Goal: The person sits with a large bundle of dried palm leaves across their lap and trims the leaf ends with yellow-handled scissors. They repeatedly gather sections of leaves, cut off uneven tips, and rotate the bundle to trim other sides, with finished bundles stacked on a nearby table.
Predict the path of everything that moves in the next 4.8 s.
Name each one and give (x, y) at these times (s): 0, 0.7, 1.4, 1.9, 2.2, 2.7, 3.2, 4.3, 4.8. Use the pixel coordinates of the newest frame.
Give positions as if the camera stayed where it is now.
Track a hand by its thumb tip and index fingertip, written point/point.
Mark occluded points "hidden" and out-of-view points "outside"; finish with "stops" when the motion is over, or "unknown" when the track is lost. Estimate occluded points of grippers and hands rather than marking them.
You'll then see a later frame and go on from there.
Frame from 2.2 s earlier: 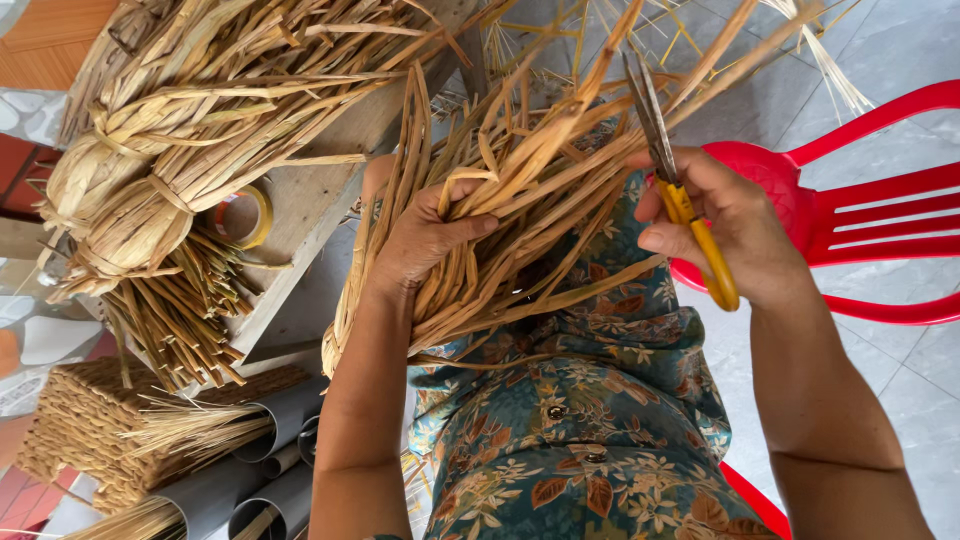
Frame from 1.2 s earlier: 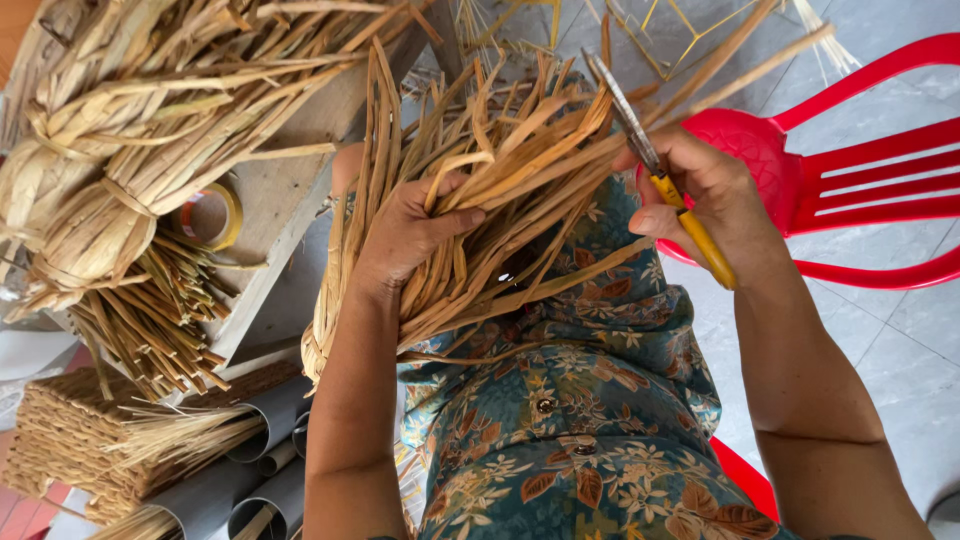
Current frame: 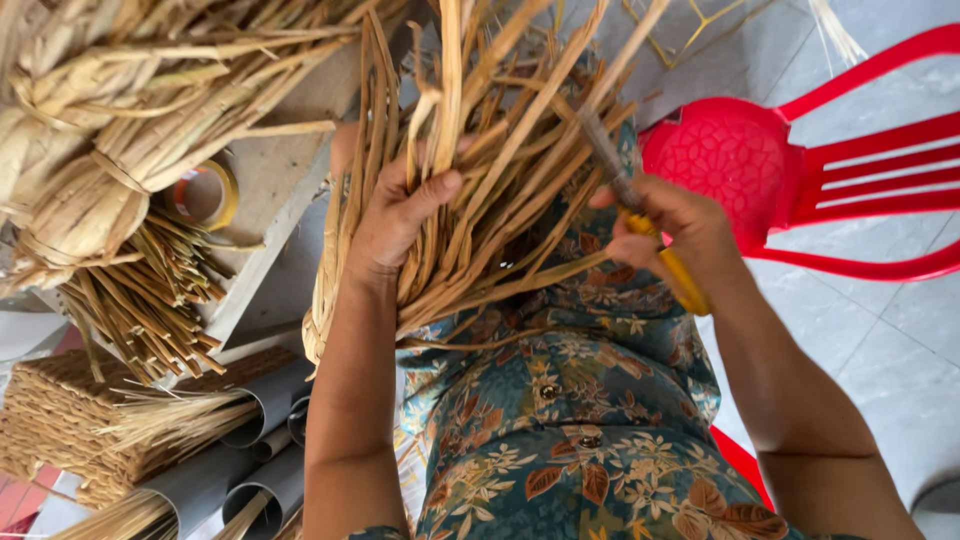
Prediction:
yellow-handled scissors: (636, 216) (640, 184) (619, 253) (676, 272) (717, 259) (597, 204) (686, 124) (598, 274) (639, 234)
large bundle of dried palm leaves with loose, fanned ends: (438, 218) (443, 207) (436, 211) (431, 214) (427, 213) (433, 208) (427, 212) (446, 188) (424, 185)
left hand: (458, 182)/(464, 145) (449, 183)/(454, 130) (434, 177)/(409, 103) (428, 182)/(413, 115) (412, 187)/(406, 123) (402, 201)/(404, 140) (383, 202)/(401, 140) (516, 260)/(469, 184) (496, 199)/(485, 166)
right hand: (607, 252)/(601, 202) (614, 217)/(604, 169) (608, 294)/(602, 235) (666, 311)/(642, 252) (709, 296)/(734, 263) (599, 190)/(573, 216) (681, 138)/(648, 123) (577, 294)/(582, 273) (623, 262)/(620, 226)

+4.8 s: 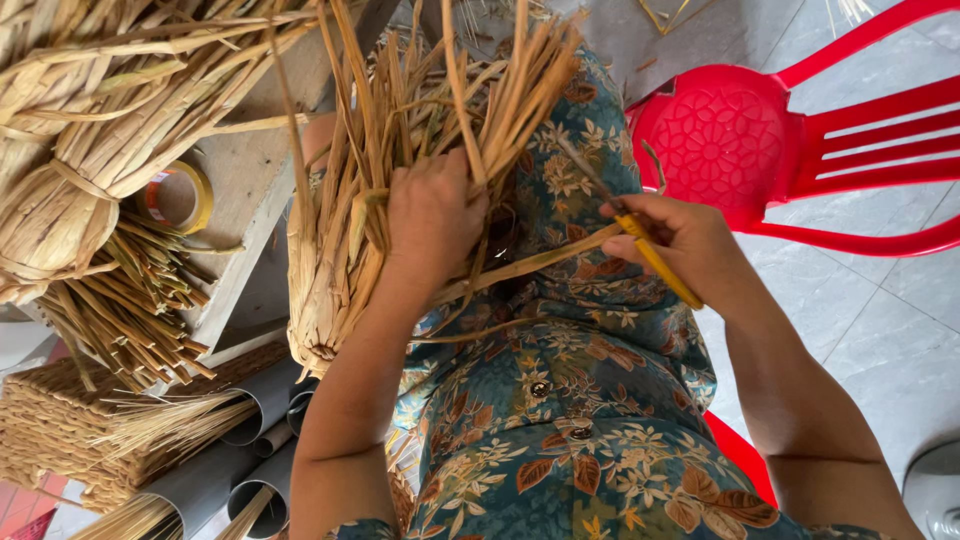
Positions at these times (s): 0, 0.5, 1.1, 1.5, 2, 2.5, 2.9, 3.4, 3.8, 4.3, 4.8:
yellow-handled scissors: (629, 222) (688, 195) (648, 169) (673, 171) (662, 139) (863, 164) (609, 214) (638, 197) (598, 307) (509, 231) (578, 254)
large bundle of dried palm leaves with loose, fanned ends: (402, 180) (385, 191) (387, 192) (393, 193) (391, 189) (382, 193) (388, 192) (391, 195) (377, 195) (327, 195) (358, 169)
left hand: (478, 191)/(466, 157) (416, 164)/(423, 150) (406, 163)/(414, 149) (406, 164)/(413, 147) (408, 164)/(418, 152) (405, 159)/(406, 130) (419, 162)/(416, 133) (407, 156)/(401, 129) (333, 134)/(340, 117) (227, 123)/(253, 135) (316, 44)/(331, 13)
right hand: (612, 252)/(609, 213) (670, 217)/(660, 181) (619, 210)/(620, 154) (645, 212)/(641, 162) (638, 160)/(634, 151) (876, 120)/(867, 87) (577, 243)/(573, 184) (605, 223)/(604, 173) (585, 336)/(584, 278) (489, 259)/(501, 211) (556, 280)/(573, 212)

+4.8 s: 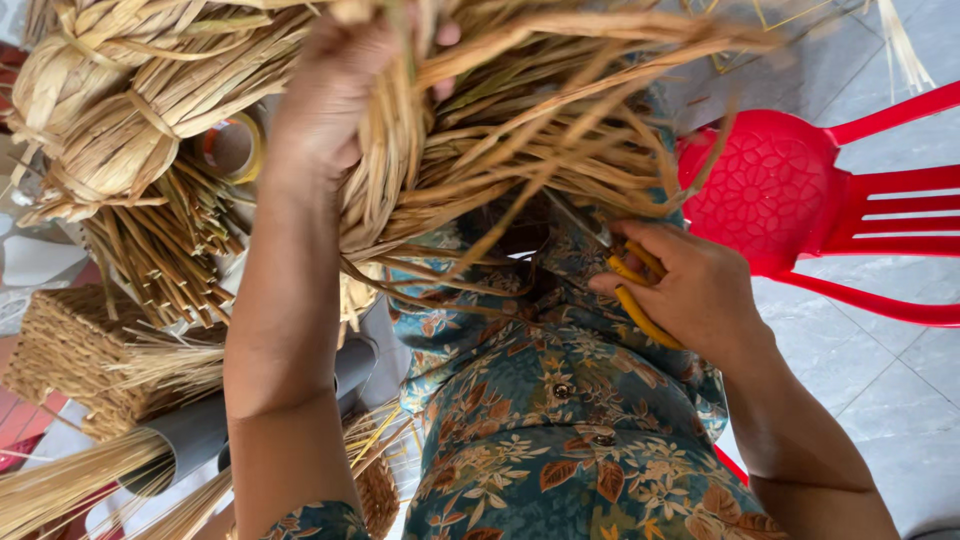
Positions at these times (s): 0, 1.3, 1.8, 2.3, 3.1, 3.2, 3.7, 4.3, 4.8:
yellow-handled scissors: (618, 264) (708, 291) (684, 237) (658, 203) (717, 237) (732, 231) (750, 235) (777, 220) (718, 233)
large bundle of dried palm leaves with loose, fanned ends: (427, 143) (525, 196) (527, 167) (473, 163) (481, 161) (482, 160) (488, 167) (493, 170) (504, 168)
left hand: (419, 15)/outside (593, 157)/(505, 88) (511, 118)/(505, 56) (427, 111)/(430, 34) (402, 82)/(433, 47) (413, 84)/(427, 43) (442, 109)/(437, 70) (458, 107)/(456, 77) (491, 92)/(476, 46)
right hand: (593, 285)/(620, 223) (678, 302)/(668, 278) (693, 224)/(648, 231) (646, 207)/(626, 206) (689, 258)/(692, 205) (701, 260)/(706, 202) (695, 264)/(727, 193) (721, 242)/(775, 171) (679, 264)/(708, 182)

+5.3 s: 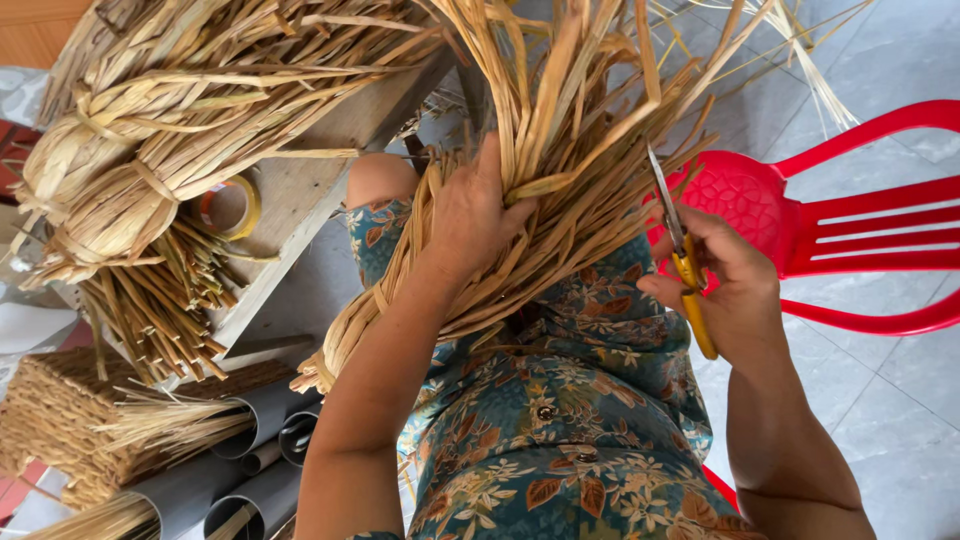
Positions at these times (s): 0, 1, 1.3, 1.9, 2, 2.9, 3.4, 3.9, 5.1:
yellow-handled scissors: (684, 258) (696, 213) (702, 196) (707, 264) (681, 260) (670, 270) (714, 306) (676, 212) (706, 225)
large bundle of dried palm leaves with loose, fanned ends: (502, 225) (506, 230) (506, 228) (510, 232) (510, 234) (528, 225) (525, 222) (520, 222) (524, 229)
left hand: (530, 199)/(498, 127) (543, 219)/(538, 128) (542, 223)/(563, 127) (559, 215)/(609, 158) (566, 221)/(618, 169) (566, 165)/(567, 118) (554, 148)/(558, 124) (557, 162)/(561, 138) (566, 176)/(574, 155)
right hand: (641, 293)/(670, 210) (650, 241)/(693, 164) (652, 229)/(687, 158) (660, 294)/(689, 220) (636, 294)/(662, 217) (646, 279)/(650, 270) (689, 329)/(702, 297) (635, 258)/(674, 178) (661, 251)/(691, 193)

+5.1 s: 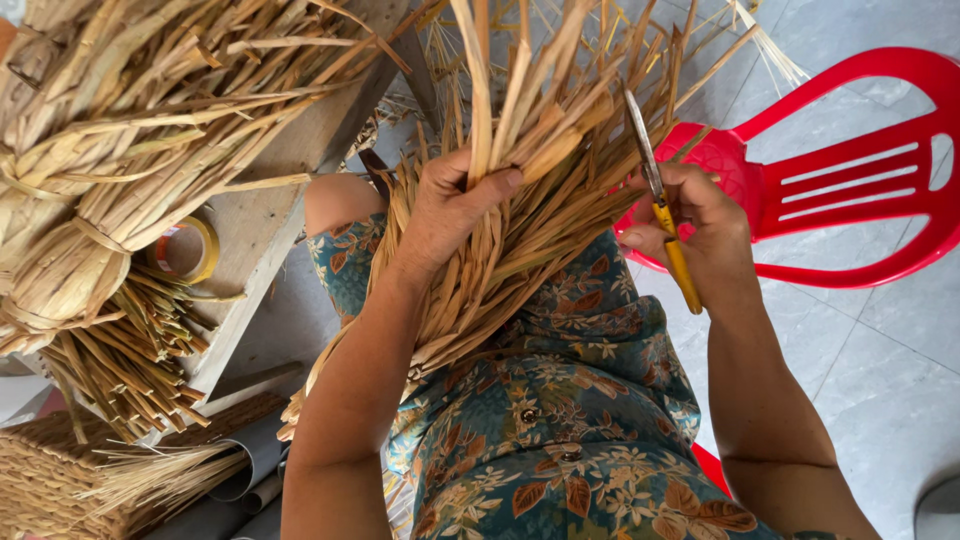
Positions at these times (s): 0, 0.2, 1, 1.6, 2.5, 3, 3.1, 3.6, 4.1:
yellow-handled scissors: (662, 210) (684, 202) (712, 180) (675, 223) (725, 168) (716, 246) (667, 266) (632, 280) (649, 278)
left hand: (517, 179)/(522, 156) (524, 183)/(528, 159) (506, 181)/(512, 166) (501, 181)/(515, 144) (515, 190)/(545, 141) (534, 204)/(559, 147) (565, 228)/(597, 170) (553, 196)/(504, 141) (529, 193)/(528, 143)
right hand: (622, 241)/(644, 180) (637, 230)/(665, 167) (677, 207)/(692, 164) (625, 264)/(652, 188) (685, 182)/(701, 150) (664, 269)/(690, 217) (621, 293)/(652, 221) (600, 293)/(618, 263) (620, 294)/(636, 279)

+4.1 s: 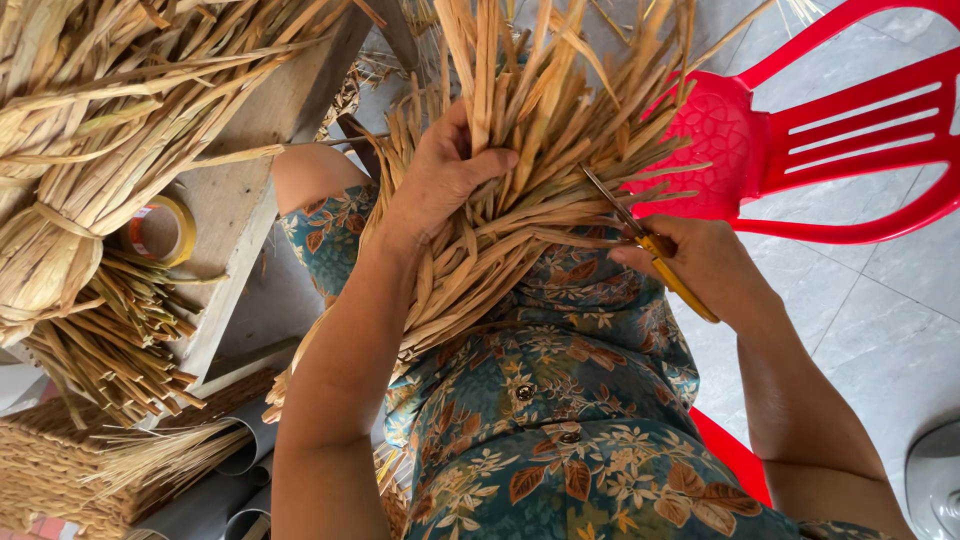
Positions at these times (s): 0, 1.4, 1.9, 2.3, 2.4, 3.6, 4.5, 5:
yellow-handled scissors: (646, 243) (635, 195) (613, 204) (618, 213) (622, 213) (612, 196) (604, 180) (646, 175)
left hand: (516, 157)/(514, 100) (527, 161)/(511, 98) (505, 131)/(494, 95) (493, 132)/(489, 97) (489, 133)/(487, 97) (518, 142)/(498, 93) (504, 137)/(509, 122) (504, 136)/(498, 102)
right hand: (616, 261)/(633, 244) (599, 226)/(612, 170) (584, 239)/(606, 181) (590, 243)/(611, 188) (596, 247)/(620, 189) (581, 236)/(607, 167) (569, 218)/(592, 150) (606, 207)/(627, 145)

